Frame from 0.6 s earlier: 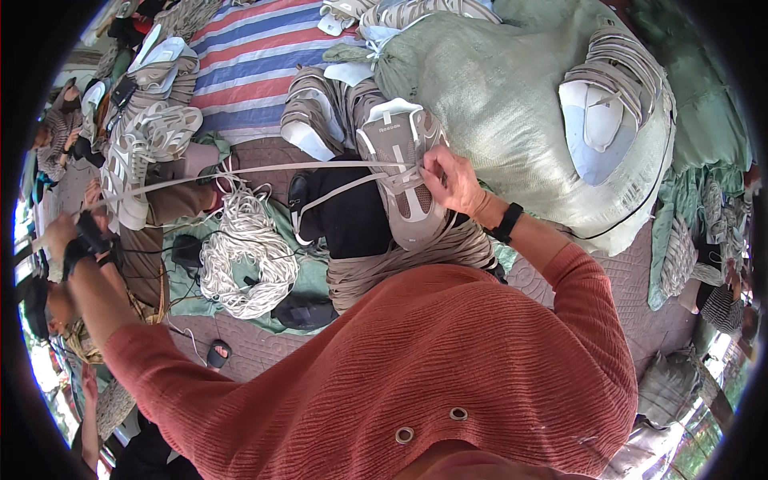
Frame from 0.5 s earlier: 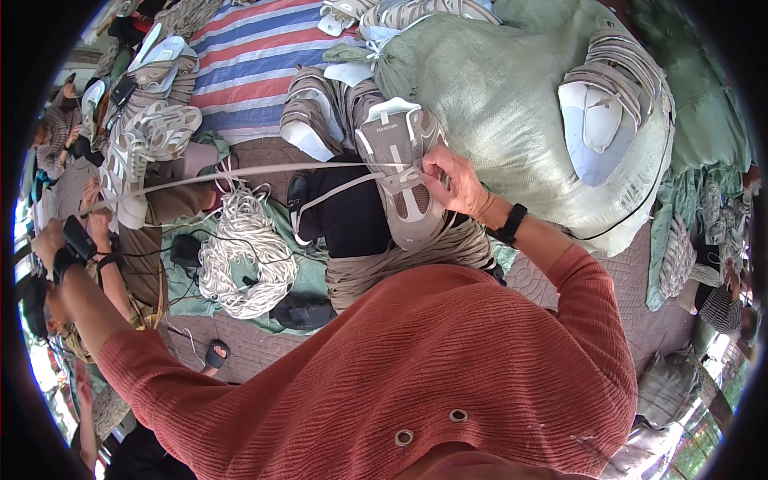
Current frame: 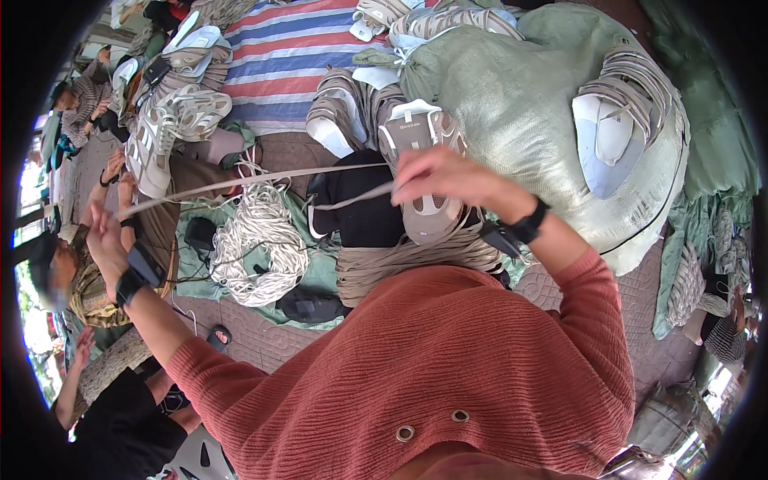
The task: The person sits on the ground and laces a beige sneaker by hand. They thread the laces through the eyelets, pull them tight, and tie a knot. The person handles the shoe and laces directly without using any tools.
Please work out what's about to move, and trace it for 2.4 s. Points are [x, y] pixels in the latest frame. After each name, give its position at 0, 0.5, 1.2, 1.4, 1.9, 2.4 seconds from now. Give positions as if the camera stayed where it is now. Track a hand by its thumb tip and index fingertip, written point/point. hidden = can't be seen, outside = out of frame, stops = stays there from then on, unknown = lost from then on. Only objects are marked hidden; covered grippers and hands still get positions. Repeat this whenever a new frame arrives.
beige shoelace: [360, 167] [423, 159] [414, 167] [414, 170] [412, 173] [425, 166]
left hand: [103, 200]/[103, 195] [222, 205]/[223, 196] [392, 170]/[390, 169] [395, 168]/[395, 168] [396, 174]/[387, 166] [393, 167]/[384, 181]
right hand: [412, 182]/[409, 182] [676, 157]/[671, 145] [421, 138]/[414, 138] [415, 154]/[409, 154] [409, 164]/[401, 160] [535, 50]/[519, 46]

